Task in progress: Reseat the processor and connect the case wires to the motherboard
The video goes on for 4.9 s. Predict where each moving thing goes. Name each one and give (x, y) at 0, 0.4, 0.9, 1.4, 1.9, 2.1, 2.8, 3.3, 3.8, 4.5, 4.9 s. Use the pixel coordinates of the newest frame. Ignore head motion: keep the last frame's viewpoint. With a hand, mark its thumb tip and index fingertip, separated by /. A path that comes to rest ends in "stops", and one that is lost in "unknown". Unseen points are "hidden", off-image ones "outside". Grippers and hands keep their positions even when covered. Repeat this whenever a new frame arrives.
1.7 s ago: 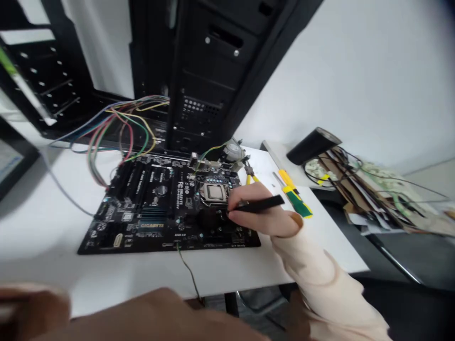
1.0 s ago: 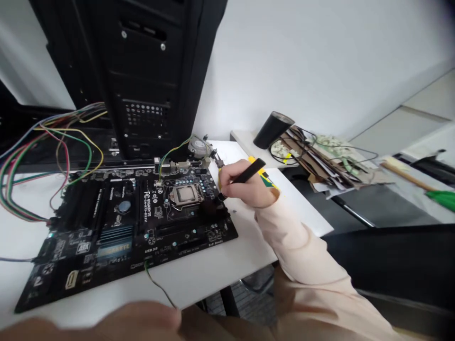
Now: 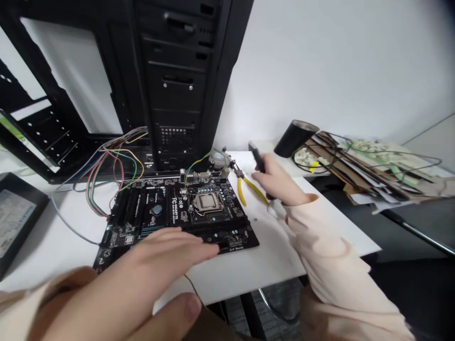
black-handled dusting brush: (262, 169) (248, 184) (252, 187) stops
tiny silver capacitor: hidden hidden hidden hidden (265, 227) (263, 228) (250, 232) (247, 234) stops
left hand: (173, 307)/(192, 270) (199, 316)/(205, 291) (186, 296)/(202, 272) (192, 294)/(204, 276) (191, 304)/(201, 283) (192, 307)/(201, 281) (191, 315)/(203, 281) (194, 315)/(203, 283) (195, 310)/(203, 281) (192, 310)/(202, 283) (184, 306)/(201, 283)
right hand: (253, 173)/(251, 163) (247, 179)/(245, 171) (247, 230)/(240, 229) (250, 233)/(244, 236) (262, 227)/(263, 224) (260, 226)/(262, 223) (252, 234)/(249, 234) (250, 237)/(244, 234) (249, 238)/(243, 236) (248, 236)/(242, 233) (248, 236)/(246, 237)

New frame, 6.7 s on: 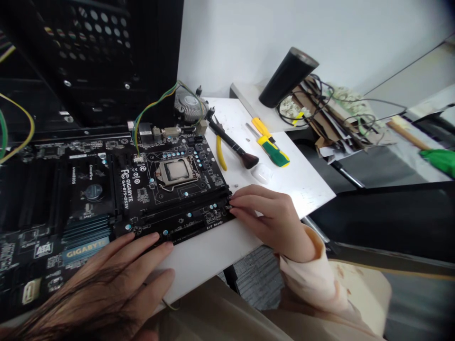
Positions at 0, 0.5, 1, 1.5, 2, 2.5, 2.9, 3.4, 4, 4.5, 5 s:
left hand: (153, 318)/(171, 276) (154, 318)/(172, 277) (156, 318)/(171, 276) (155, 315)/(174, 276) (153, 315)/(173, 278) (152, 311)/(175, 278) (165, 316)/(174, 277) stops
right hand: (233, 207)/(230, 210) (233, 206)/(225, 210) (234, 206)/(223, 212) (237, 210)/(224, 215) (235, 210)/(225, 216) (235, 211)/(224, 210) (234, 212)/(225, 209) (237, 217)/(221, 209) (239, 216)/(222, 205) (239, 216)/(221, 211) (236, 215)/(220, 215)

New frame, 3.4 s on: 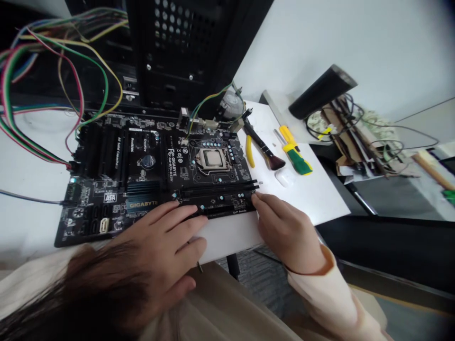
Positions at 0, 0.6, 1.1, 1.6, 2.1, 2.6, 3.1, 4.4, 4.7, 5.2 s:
black-handled dusting brush: (262, 147) (262, 147) (262, 147) (262, 147) (262, 147) (262, 147) (262, 147) (298, 104) (306, 116) (215, 185)
left hand: (198, 271)/(207, 247) (198, 273)/(206, 247) (199, 272)/(206, 246) (198, 270)/(206, 247) (196, 277)/(204, 250) (194, 283)/(201, 250) (192, 282)/(199, 249) (188, 270)/(206, 248) (200, 280)/(208, 269) (201, 306)/(190, 299)
right hand: (265, 206)/(248, 198) (266, 206)/(252, 194) (266, 206)/(249, 200) (264, 204)/(247, 203) (264, 205)/(247, 201) (266, 206)/(249, 201) (264, 207)/(249, 201) (302, 101)/(308, 95) (298, 122)/(321, 103) (214, 189)/(206, 189)

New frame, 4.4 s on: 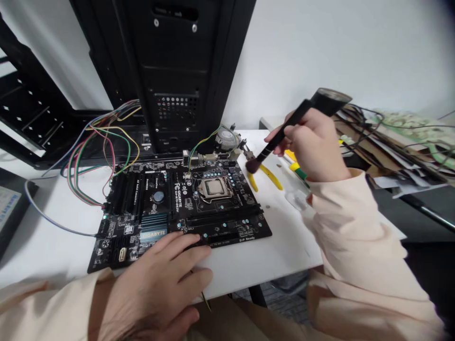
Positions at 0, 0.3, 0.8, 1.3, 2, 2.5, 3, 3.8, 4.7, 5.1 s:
black-handled dusting brush: (279, 136) (262, 157) (205, 216) (227, 243) (209, 242) (214, 226) (181, 238) (141, 252) (102, 247) (95, 257)
left hand: (194, 305)/(211, 280) (203, 316)/(212, 304) outside/(197, 340) outside outside outside outside outside outside/(190, 337) outside/(190, 338)
right hand: (281, 134)/(283, 130) (258, 162)/(268, 149) (204, 219)/(195, 220) (217, 255)/(217, 258) (207, 255)/(197, 257) (209, 232)/(197, 231) (189, 250)/(172, 249) (149, 258)/(136, 260) (98, 260)/(99, 255) (94, 261)/(97, 255)

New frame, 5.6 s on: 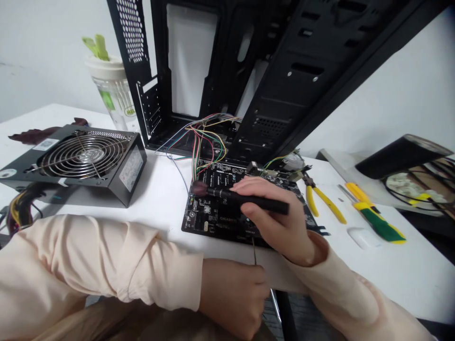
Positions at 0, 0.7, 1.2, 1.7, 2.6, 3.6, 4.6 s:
black-handled dusting brush: (240, 198) (227, 236) (225, 239) (286, 233) (301, 218) (353, 229) (422, 272)
left hand: (255, 317)/(244, 311) (249, 318)/(240, 314) (249, 314)/(241, 309) (254, 319)/(244, 309) outside/(255, 323) (264, 327)/(255, 321) (255, 316)/(254, 323)
right hand: (236, 207)/(232, 202) (226, 238)/(223, 230) (226, 251)/(224, 243) (268, 232)/(272, 241) (291, 215)/(318, 234) (340, 211)/(350, 226) (420, 249)/(414, 258)

